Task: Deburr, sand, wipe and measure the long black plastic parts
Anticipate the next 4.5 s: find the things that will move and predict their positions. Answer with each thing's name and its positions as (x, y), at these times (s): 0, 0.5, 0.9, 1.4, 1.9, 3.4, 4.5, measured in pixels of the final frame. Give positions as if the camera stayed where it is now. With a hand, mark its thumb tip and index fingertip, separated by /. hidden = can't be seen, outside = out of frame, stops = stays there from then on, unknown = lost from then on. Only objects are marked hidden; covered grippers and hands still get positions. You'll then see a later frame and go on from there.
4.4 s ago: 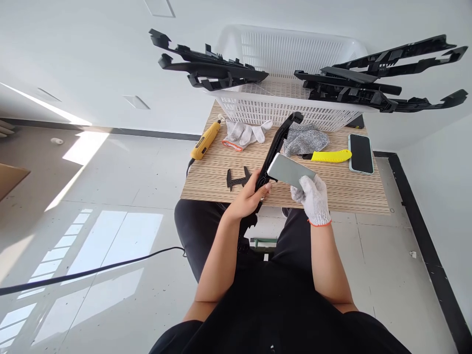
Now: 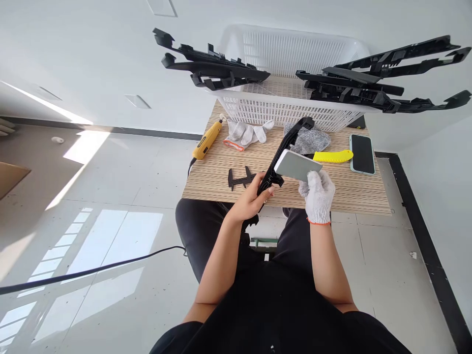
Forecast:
long black plastic part: (273, 171) (277, 184) (278, 174) (281, 182) (279, 190) (182, 185) (252, 126)
gray and white sanding block: (297, 167) (297, 170) (304, 165) (309, 171) (297, 176) (337, 146) (337, 146)
yellow rotary tool: (208, 140) (208, 140) (208, 140) (208, 140) (208, 140) (208, 140) (159, 135)
left hand: (275, 189)/(277, 182) (276, 192)/(279, 184) (276, 191)/(280, 182) (279, 194)/(283, 181) (279, 194)/(284, 181) (143, 171)/(171, 175) (168, 150)/(161, 145)
right hand: (304, 173)/(302, 178) (307, 174)/(305, 177) (309, 174)/(309, 178) (321, 175)/(321, 179) (321, 172)/(322, 177) (285, 215)/(282, 191) (271, 132)/(273, 146)

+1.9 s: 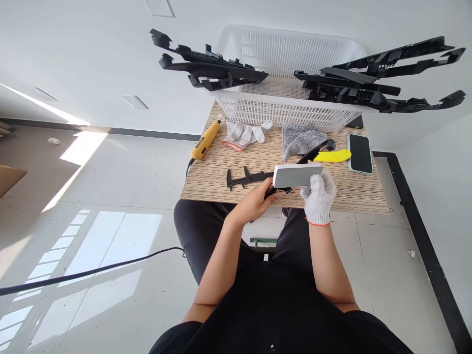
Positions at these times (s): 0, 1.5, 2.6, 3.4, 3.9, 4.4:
long black plastic part: (279, 190) (182, 185) (252, 126) stops
gray and white sanding block: (297, 176) (337, 146) stops
yellow rotary tool: (206, 140) (206, 140) (159, 135) (179, 131) (189, 132) (200, 136)
left hand: (279, 194)/(284, 181) (143, 171)/(171, 175) (167, 150)/(161, 145) (185, 147)/(175, 135) (192, 148)/(183, 137) (199, 150)/(193, 139)
right hand: (320, 171)/(322, 177) (285, 215)/(282, 191) (270, 132)/(272, 146) (269, 134)/(270, 145) (269, 133)/(271, 145) (272, 130)/(273, 149)

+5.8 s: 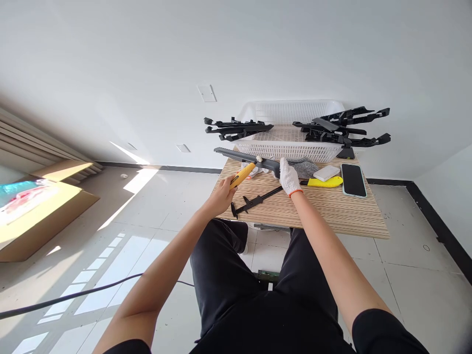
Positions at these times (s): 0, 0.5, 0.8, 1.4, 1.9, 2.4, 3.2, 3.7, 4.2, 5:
long black plastic part: (264, 162) (263, 162) (263, 162) (262, 162) (262, 163) (261, 161) (261, 162) (253, 157) (256, 179) (174, 202)
yellow rotary tool: (243, 175) (227, 170) (224, 174) (234, 177) (235, 178) (233, 178) (211, 179) (220, 177) stops
gray cloth: (305, 169) (305, 169) (305, 169) (305, 169) (305, 169) (305, 169) (305, 169) (305, 169) (305, 169) (292, 170)
left hand: (236, 187)/(236, 176) (224, 182)/(221, 175) (220, 185)/(218, 178) (229, 188)/(228, 179) (230, 189)/(229, 180) (228, 187)/(228, 179) (210, 189)/(206, 184) (220, 186)/(216, 181) (228, 184)/(222, 176) (238, 233)/(228, 234)
right hand: (279, 164)/(276, 171) (277, 165)/(274, 171) (277, 165)/(274, 172) (276, 166)/(273, 170) (276, 165)/(273, 170) (278, 163)/(273, 174) (279, 161)/(273, 175) (285, 162)/(284, 178) (304, 190)/(289, 199) (296, 183)/(294, 173)

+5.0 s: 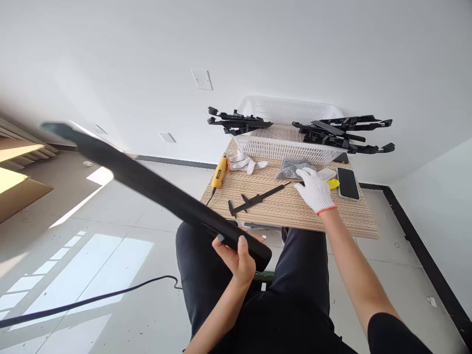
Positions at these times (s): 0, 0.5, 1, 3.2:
long black plastic part: (173, 199) (250, 187) (275, 196) (282, 176)
gray cloth: (294, 170) (286, 145) (306, 137) (280, 197)
left hand: (243, 234)/(232, 235) (265, 228)/(260, 221) (282, 223)/(278, 219) (283, 220)/(281, 208)
right hand: (298, 184)/(296, 174) (309, 132)/(310, 144) (291, 186)/(293, 189) (271, 210)/(273, 201)

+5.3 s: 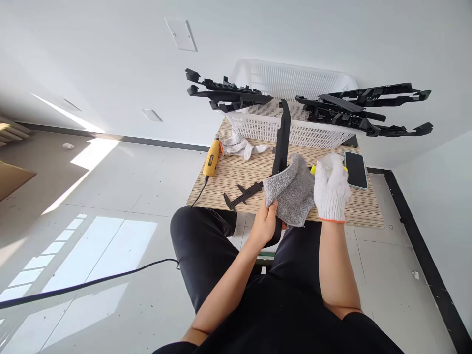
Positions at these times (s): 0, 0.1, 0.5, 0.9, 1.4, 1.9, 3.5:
long black plastic part: (280, 167) (279, 164) (277, 162) (275, 166) (300, 178) hidden (285, 167)
gray cloth: (291, 191) (285, 193) (267, 180) (269, 183) (285, 179) hidden (290, 196)
black caliper: (248, 193) (248, 193) (248, 193) (248, 193) (249, 193) (261, 176) (261, 176)
left hand: (277, 200)/(280, 196) (275, 199)/(278, 194) (273, 200)/(275, 190) (281, 203)/(279, 196) (256, 211)/(252, 198) (286, 237)/(282, 218) (285, 240)/(285, 240)
right hand: (320, 165)/(324, 159) (303, 176)/(307, 165) (270, 177)/(272, 179) (271, 186)/(267, 178) (298, 178)/(294, 175) unknown

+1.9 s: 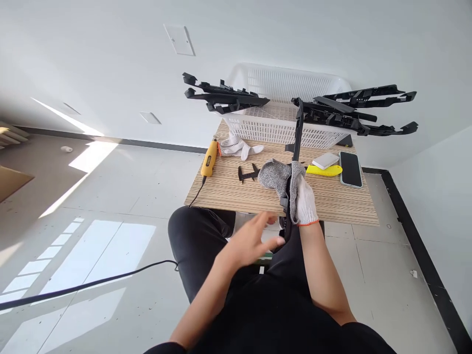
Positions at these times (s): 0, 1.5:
left hand: (281, 234)/(278, 215) (281, 238)/(281, 237)

